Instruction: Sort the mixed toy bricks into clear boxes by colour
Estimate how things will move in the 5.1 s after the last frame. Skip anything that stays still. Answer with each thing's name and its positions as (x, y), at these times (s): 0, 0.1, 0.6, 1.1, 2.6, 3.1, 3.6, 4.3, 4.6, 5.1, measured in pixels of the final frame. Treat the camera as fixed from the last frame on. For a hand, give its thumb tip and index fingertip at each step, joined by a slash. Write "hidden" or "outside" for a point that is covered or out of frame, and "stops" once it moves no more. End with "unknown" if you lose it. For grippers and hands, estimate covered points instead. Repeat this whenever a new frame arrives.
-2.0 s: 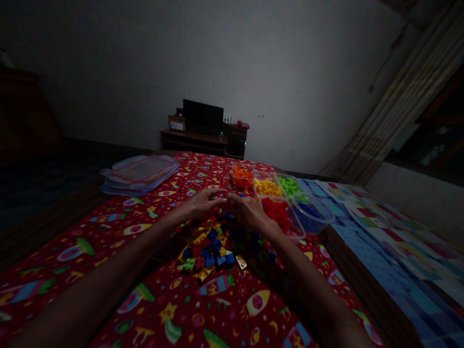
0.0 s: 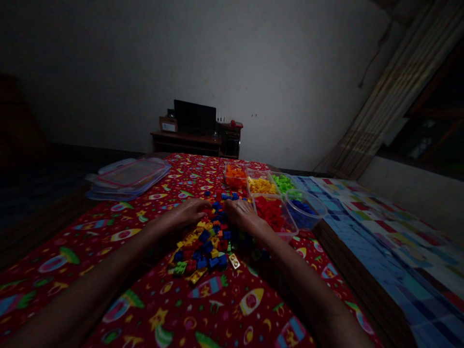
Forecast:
pile of mixed toy bricks: (208, 240) (208, 240) (208, 240) (208, 240) (223, 234) (218, 221) (218, 222) (222, 223) (222, 222) (226, 223)
left hand: (205, 213)/(212, 209) (204, 214)/(212, 209) (215, 198)/(216, 183) (219, 196)/(219, 177) (229, 215)/(238, 213) (202, 262)/(221, 256) (198, 236)/(210, 223) (213, 227)/(207, 201) (207, 196)/(209, 188) (219, 203)/(222, 200)
right hand: (229, 210)/(226, 210) (233, 209)/(228, 205) (228, 205)/(225, 198) (238, 199)/(240, 197) (253, 199)/(252, 197) (248, 203)/(244, 206) (245, 210)/(238, 208) (237, 212)/(231, 206) (238, 204)/(234, 202) (234, 209)/(231, 205)

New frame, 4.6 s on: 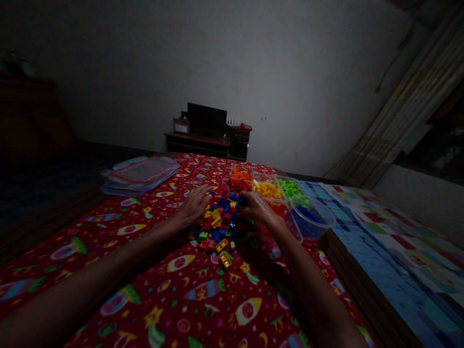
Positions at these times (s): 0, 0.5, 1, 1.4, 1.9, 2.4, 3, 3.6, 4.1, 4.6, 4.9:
bunch of blue bricks: hidden hidden (230, 200) (236, 200) (313, 201) hidden hidden hidden hidden hidden hidden
left hand: (211, 197)/(214, 189) (222, 204)/(225, 201) (230, 206)/(230, 192) (235, 206)/(233, 194) (220, 204)/(222, 200) (217, 208)/(223, 204) (228, 212)/(231, 212) (224, 217)/(228, 215) (223, 207)/(226, 202) (222, 197)/(225, 197) (219, 191)/(226, 197)
right hand: (242, 207)/(237, 204) (237, 212)/(235, 207) (235, 207)/(228, 202) (233, 210)/(230, 203) (311, 198)/(313, 194) (244, 206)/(233, 202) (244, 214)/(243, 213) (245, 219)/(242, 217) (242, 220)/(237, 217) (242, 214)/(242, 212) (232, 201)/(232, 197)

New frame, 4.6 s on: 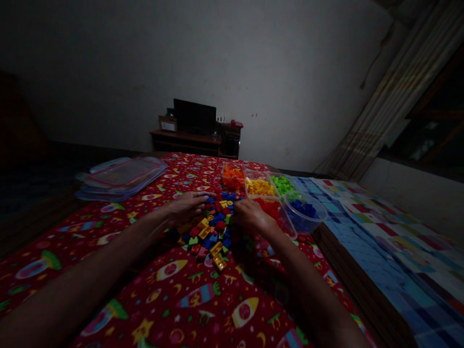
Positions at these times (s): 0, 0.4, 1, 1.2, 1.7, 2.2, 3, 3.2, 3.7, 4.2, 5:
bunch of blue bricks: hidden (209, 204) (218, 205) (219, 202) (218, 202) (216, 204) (230, 203) (231, 204) (218, 223) (256, 214) (307, 202)
left hand: (213, 197)/(217, 197) (210, 190)/(218, 197) (215, 191)/(226, 190) (221, 194)/(229, 194) (225, 203)/(224, 200) (219, 193)/(227, 195) (218, 196)/(224, 198) (215, 194)/(219, 193) (202, 199)/(207, 199) (193, 195)/(201, 197) (193, 195)/(201, 195)
right hand: (235, 214)/(235, 211) (224, 200)/(224, 196) (209, 214)/(211, 202) (214, 214)/(213, 196) (222, 211)/(217, 194) (211, 213)/(212, 196) (227, 204)/(222, 202) (227, 211)/(223, 212) (223, 232)/(221, 236) (232, 237)/(229, 235) (300, 195)/(300, 192)

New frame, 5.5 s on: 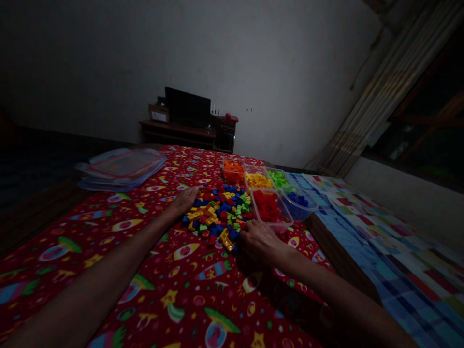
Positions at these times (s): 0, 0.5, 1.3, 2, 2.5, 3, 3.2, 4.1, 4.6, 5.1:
few blue bricks: (236, 248) hidden hidden (233, 223) (290, 180) hidden hidden hidden hidden hidden
left hand: (198, 188)/(204, 190) (200, 188)/(206, 190) (201, 189)/(207, 192) (202, 190)/(207, 192) (202, 189)/(206, 192) (200, 188)/(202, 189) (197, 197)/(198, 197) (204, 204)/(210, 202) (204, 198)/(205, 198) (190, 211)/(188, 214)
right hand: (248, 242)/(246, 243) (239, 239)/(230, 235) (241, 253)/(230, 246) (235, 236)/(227, 234) (288, 183)/(287, 185) (252, 191)/(244, 192) (230, 203)/(226, 204) (229, 206)/(226, 206) (232, 204)/(228, 200) (222, 215)/(219, 211)

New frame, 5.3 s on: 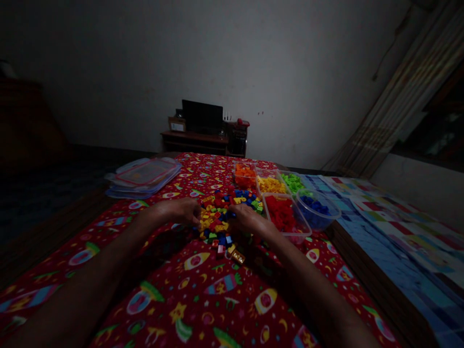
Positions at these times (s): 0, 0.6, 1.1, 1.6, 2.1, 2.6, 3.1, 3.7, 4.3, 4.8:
bunch of blue bricks: hidden hidden hidden (216, 204) (215, 200) (227, 202) (224, 199) (285, 169) hidden hidden
left hand: (197, 225)/(195, 226) (196, 230)/(191, 226) (190, 228)/(185, 226) (220, 203)/(222, 206) (220, 190)/(222, 195) (226, 196)/(232, 194) (220, 187)/(228, 186) (228, 191)/(229, 189) (222, 222)/(228, 221) (221, 217)/(223, 217)
right hand: (231, 222)/(228, 215) (239, 214)/(235, 211) (238, 206)/(234, 203) (232, 198)/(226, 203) (225, 200)/(224, 195) (231, 204)/(224, 194) (223, 204)/(219, 202) (281, 175)/(277, 173) (290, 177)/(283, 173) (234, 219)/(223, 215)

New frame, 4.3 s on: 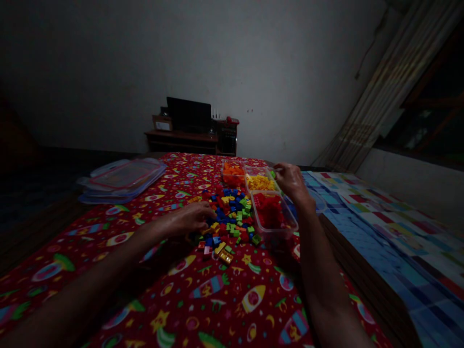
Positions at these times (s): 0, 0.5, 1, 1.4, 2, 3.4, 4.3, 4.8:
left hand: (208, 223)/(215, 221) (207, 218)/(211, 218) (211, 219)/(215, 219) (211, 221)/(219, 219) (215, 206)/(209, 211) (214, 212)/(218, 202) (216, 206)/(216, 202) (215, 207)/(216, 199)
right hand: (276, 175)/(269, 171) (222, 220)/(211, 216) (225, 215)/(218, 213) (226, 208)/(225, 208) (229, 217)/(223, 216) (224, 206)/(219, 206) (218, 199)/(212, 198) (213, 200)/(215, 203)

